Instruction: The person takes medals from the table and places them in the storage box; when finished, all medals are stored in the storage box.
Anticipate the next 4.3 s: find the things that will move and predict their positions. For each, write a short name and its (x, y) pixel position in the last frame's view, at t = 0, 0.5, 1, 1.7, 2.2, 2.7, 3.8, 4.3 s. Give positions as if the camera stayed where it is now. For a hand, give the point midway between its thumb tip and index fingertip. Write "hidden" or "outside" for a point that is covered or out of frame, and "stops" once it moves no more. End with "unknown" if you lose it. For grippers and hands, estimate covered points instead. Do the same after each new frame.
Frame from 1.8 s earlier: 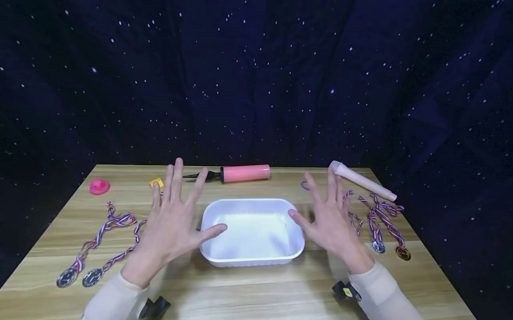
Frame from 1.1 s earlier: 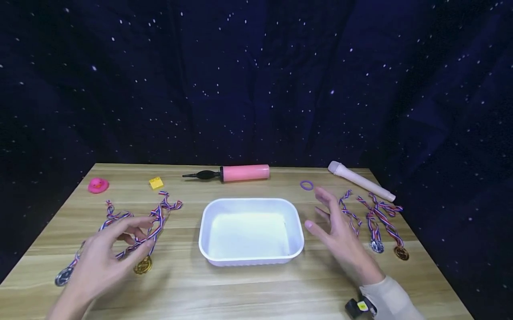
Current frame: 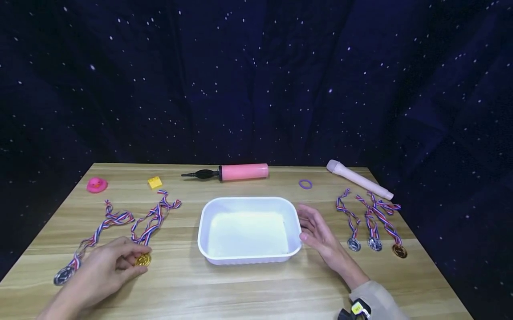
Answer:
gold medal with striped ribbon: (143, 260) (141, 259) (146, 259) (143, 213) (144, 167) (178, 159) (227, 213) (227, 236)
left hand: (148, 258) (147, 257) (153, 256) (148, 209) (147, 163) (180, 159) (222, 213) (224, 232)

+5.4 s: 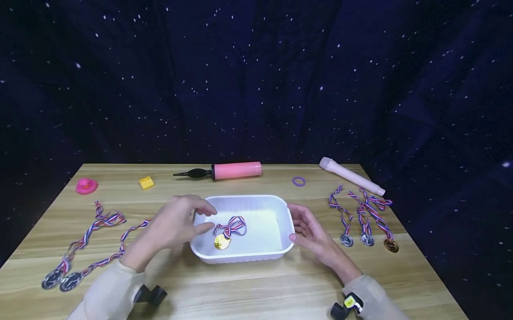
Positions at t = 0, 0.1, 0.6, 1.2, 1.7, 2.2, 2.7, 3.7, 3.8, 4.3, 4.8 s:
silver medal with striped ribbon: (71, 282) (71, 282) hidden hidden (73, 276) (89, 276) (100, 277) (109, 261) (108, 255) (127, 222) (134, 190)
left hand: (211, 219) (206, 216) (164, 218) (107, 248) (94, 271) (101, 271) (110, 274) (118, 258) (117, 253) (129, 221) (134, 190)

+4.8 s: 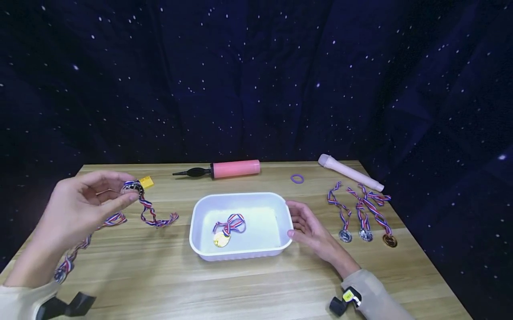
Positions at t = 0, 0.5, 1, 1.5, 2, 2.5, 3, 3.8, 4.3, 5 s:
silver medal with striped ribbon: (132, 189) (121, 134) (179, 133) (212, 167) (227, 205) (232, 225) (234, 241) stops
left hand: (132, 189) (124, 137) (178, 133) (210, 167) (222, 203) (226, 222) (225, 229) (203, 200) (137, 212) (86, 251)

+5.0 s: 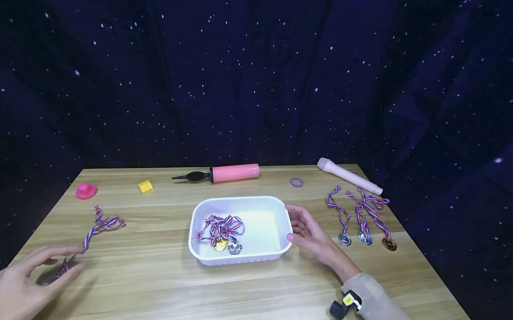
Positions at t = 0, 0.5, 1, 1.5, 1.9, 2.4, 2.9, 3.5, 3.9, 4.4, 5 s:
silver medal with striped ribbon: (53, 281) (53, 284) (69, 274) (75, 264) (76, 262) (75, 244) (102, 197) (157, 152) (186, 142) (213, 178) (218, 218)
left hand: (84, 255) (79, 272) (79, 271) (82, 268) (85, 260) (80, 238) (106, 195) (161, 154) (188, 143) (215, 178) (216, 215)

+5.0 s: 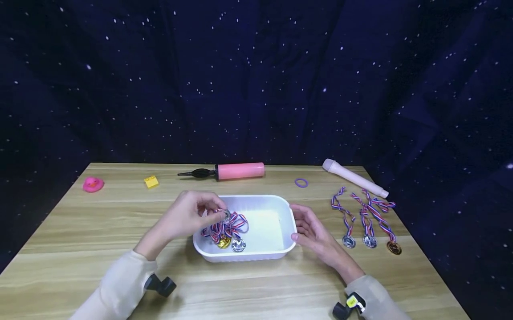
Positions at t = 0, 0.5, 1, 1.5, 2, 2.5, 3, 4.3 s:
silver medal with striped ribbon: (224, 215) (226, 235) (222, 247) stops
left hand: (221, 212) (225, 232) (225, 227) (213, 204) (202, 211) (208, 218) stops
right hand: (286, 219) (286, 219) (285, 219) (286, 219) (286, 219) (286, 219) (289, 217) (347, 219)

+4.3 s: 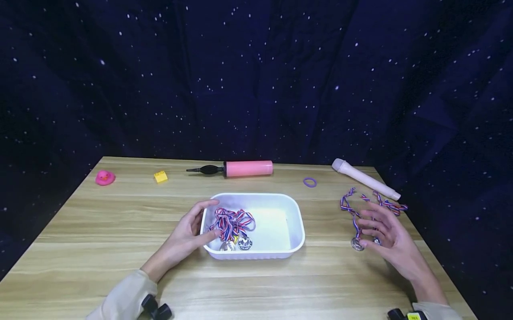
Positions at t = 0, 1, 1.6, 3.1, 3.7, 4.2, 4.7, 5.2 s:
silver medal with striped ribbon: (358, 244) (357, 242) (356, 242) (355, 228) (362, 201) (352, 173) (324, 166) (299, 181)
right hand: (357, 221) (347, 238) (345, 239) (345, 225) (351, 199) (341, 171) (314, 166) (291, 178)

